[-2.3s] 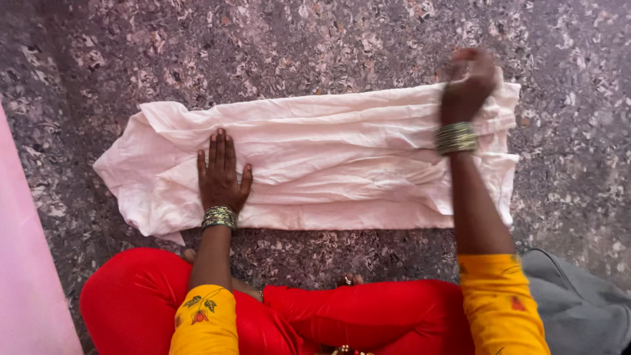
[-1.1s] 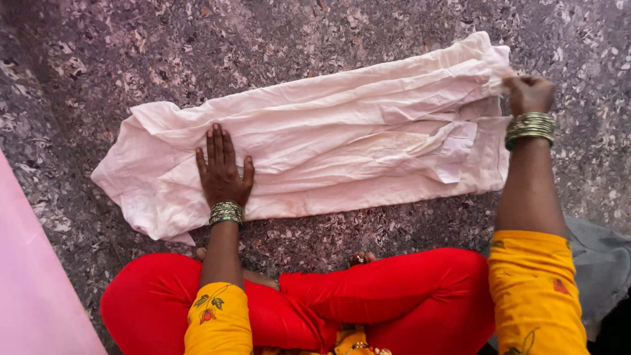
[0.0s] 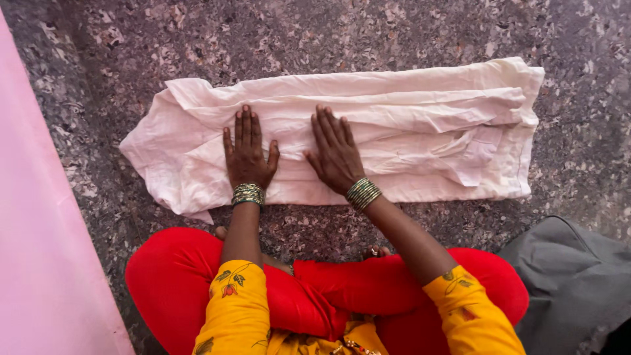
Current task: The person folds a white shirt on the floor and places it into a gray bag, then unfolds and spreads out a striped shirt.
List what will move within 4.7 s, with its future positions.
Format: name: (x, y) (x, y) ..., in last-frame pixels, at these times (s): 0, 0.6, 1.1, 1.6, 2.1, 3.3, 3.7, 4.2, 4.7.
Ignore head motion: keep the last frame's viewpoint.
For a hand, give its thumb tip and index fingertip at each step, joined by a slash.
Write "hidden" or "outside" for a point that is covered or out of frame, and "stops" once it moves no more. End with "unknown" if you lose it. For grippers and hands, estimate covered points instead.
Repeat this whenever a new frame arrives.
white shirt: (333, 136) (338, 138) (331, 139) (336, 140) (341, 138) (337, 128) (337, 129) (322, 128) (287, 127)
left hand: (274, 142)/(252, 111) (273, 140)/(250, 110) (269, 137)/(250, 111) (241, 122)/(211, 96) (255, 118)/(224, 94) (341, 149)/(336, 115) (368, 182)/(368, 147) (366, 167)/(364, 139) (322, 126)/(330, 127)
right hand: (310, 147)/(324, 111) (426, 104)/(458, 85) (336, 129)/(358, 100) (357, 131)/(381, 102) (362, 124)/(391, 98) (522, 150)/(531, 159) (495, 123)/(515, 124) (471, 107)/(488, 96) (337, 140)/(353, 119)

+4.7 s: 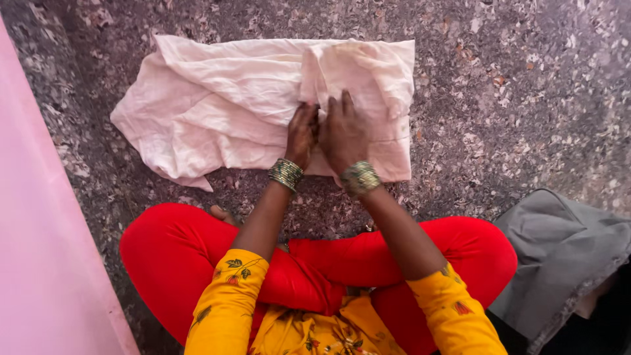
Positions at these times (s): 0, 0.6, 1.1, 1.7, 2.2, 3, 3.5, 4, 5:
white shirt: (274, 106) (273, 109) (269, 107) (269, 106) (267, 109) (267, 110) (276, 112) (270, 117) (261, 114)
left hand: (309, 105)/(318, 107) (351, 141)/(321, 101) (337, 121)/(320, 103) (324, 131)/(314, 84) (312, 139)/(328, 99) (333, 136)/(337, 102) (362, 124)/(353, 93) (315, 153)/(335, 139) (307, 151)/(290, 124)
right hand: (324, 118)/(339, 95) (386, 88)/(399, 77) (377, 86)/(389, 76) (391, 94)/(409, 82) (334, 103)/(342, 74) (395, 95)/(417, 93) (387, 109)/(396, 96) (311, 119)/(341, 81) (287, 112)/(292, 80)

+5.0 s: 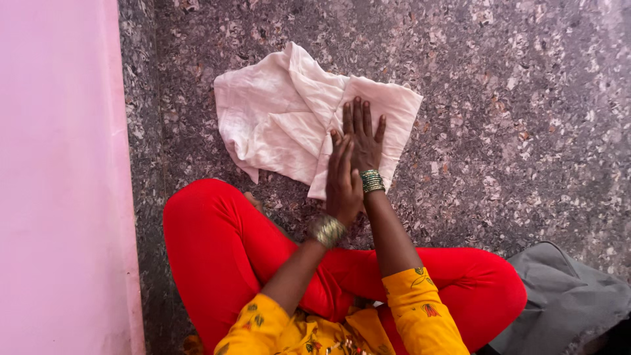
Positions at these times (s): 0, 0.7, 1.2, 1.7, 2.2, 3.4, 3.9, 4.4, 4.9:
white shirt: (314, 123) (313, 130) (363, 139) (351, 133) (346, 139) (345, 144) (354, 143) (368, 203) (383, 280)
left hand: (351, 170)/(344, 141) (359, 160)/(353, 132) (381, 159)/(378, 141) (303, 198)/(312, 189) (329, 182)/(300, 176) (305, 158)/(296, 153) (327, 164)/(302, 148) (356, 219)/(351, 193) (372, 260)/(372, 233)
right hand: (335, 127)/(349, 99) (379, 148)/(396, 144) (392, 135)/(424, 118) (326, 129)/(334, 111) (322, 138)/(348, 111) (329, 104)/(329, 95) (372, 154)/(384, 139) (326, 255)/(336, 219) (436, 331)/(443, 324)

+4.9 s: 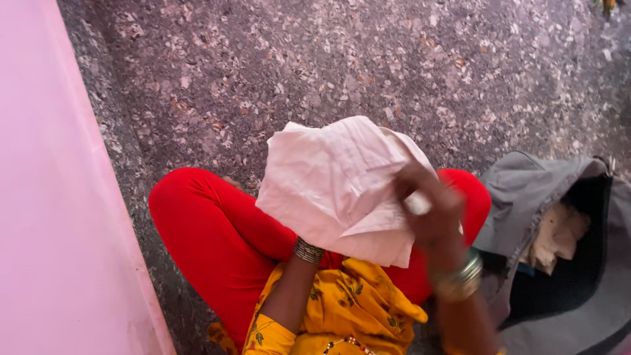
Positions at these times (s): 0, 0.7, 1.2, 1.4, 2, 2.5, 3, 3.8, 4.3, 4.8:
white shirt: (343, 189) (360, 208) (345, 187) (345, 186) (325, 160) (311, 156) (317, 156) (315, 153) (310, 154) (315, 150)
left hand: (337, 188)/(333, 168) (334, 200)/(334, 186) (320, 175)/(320, 163) (321, 174)/(321, 163) (321, 154)/(320, 141) (316, 157)/(316, 145) (315, 158)/(315, 148) stops
right hand: (384, 198)/(384, 186) (377, 144)/(361, 145) (348, 117)/(352, 121) (352, 102)/(343, 104) (305, 116)/(321, 111) (323, 87)/(322, 71) (358, 95)/(351, 89) (348, 95)/(341, 95) (359, 99)/(357, 92) (379, 102)/(370, 82)

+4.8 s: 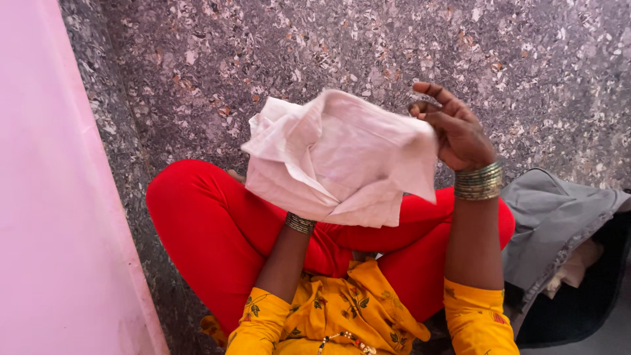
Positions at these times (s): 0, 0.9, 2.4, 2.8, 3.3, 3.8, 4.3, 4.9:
white shirt: (337, 160) (397, 188) (552, 249) (569, 259) (577, 247) (569, 241) (569, 255) (574, 292)
left hand: (335, 168)/(332, 152) (386, 206)/(381, 184) (531, 234)/(530, 226) (543, 245)/(546, 222) (578, 264)/(611, 245) (543, 250)/(567, 218) (607, 348)/(620, 325) (290, 126)/(285, 122)
right hand: (420, 116)/(411, 89) (486, 221)/(482, 197) (586, 268)/(608, 278) (599, 286)/outside (610, 253)/(625, 251) (598, 234)/(625, 233) (587, 229)/(621, 238) (406, 174)/(410, 160)

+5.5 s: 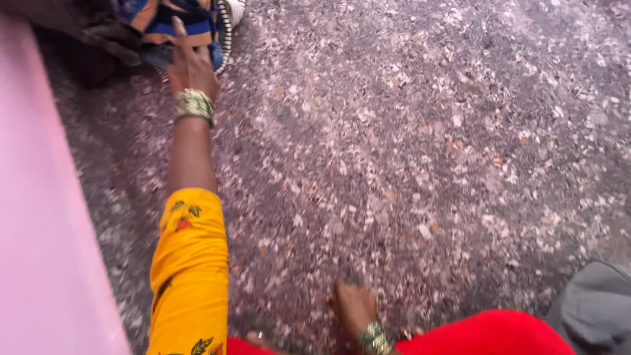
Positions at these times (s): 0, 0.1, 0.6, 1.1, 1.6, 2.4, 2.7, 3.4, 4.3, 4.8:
blue, navy and tan striped shirt: (168, 20) (168, 20) outside outside (324, 281) (335, 237) (338, 217) (341, 242) (334, 249) (331, 244)
left hand: (204, 70)/(199, 40) (199, 46)/(198, 24) (138, 31)/(139, 21) (79, 290)/(59, 318) (281, 285)/(257, 259) (227, 237)/(231, 224) (315, 284)/(314, 265) (308, 312)/(326, 332) (327, 324)/(341, 313) (204, 223)/(216, 235)
right hand: (328, 300)/(341, 292) (328, 299)/(339, 290) (326, 286)/(337, 280) (335, 294)/(337, 284) (389, 294)/(406, 284) (441, 235)/(422, 222) (409, 254)/(405, 235) (427, 260)/(422, 230) (406, 315)/(391, 298) (452, 252)/(446, 224)

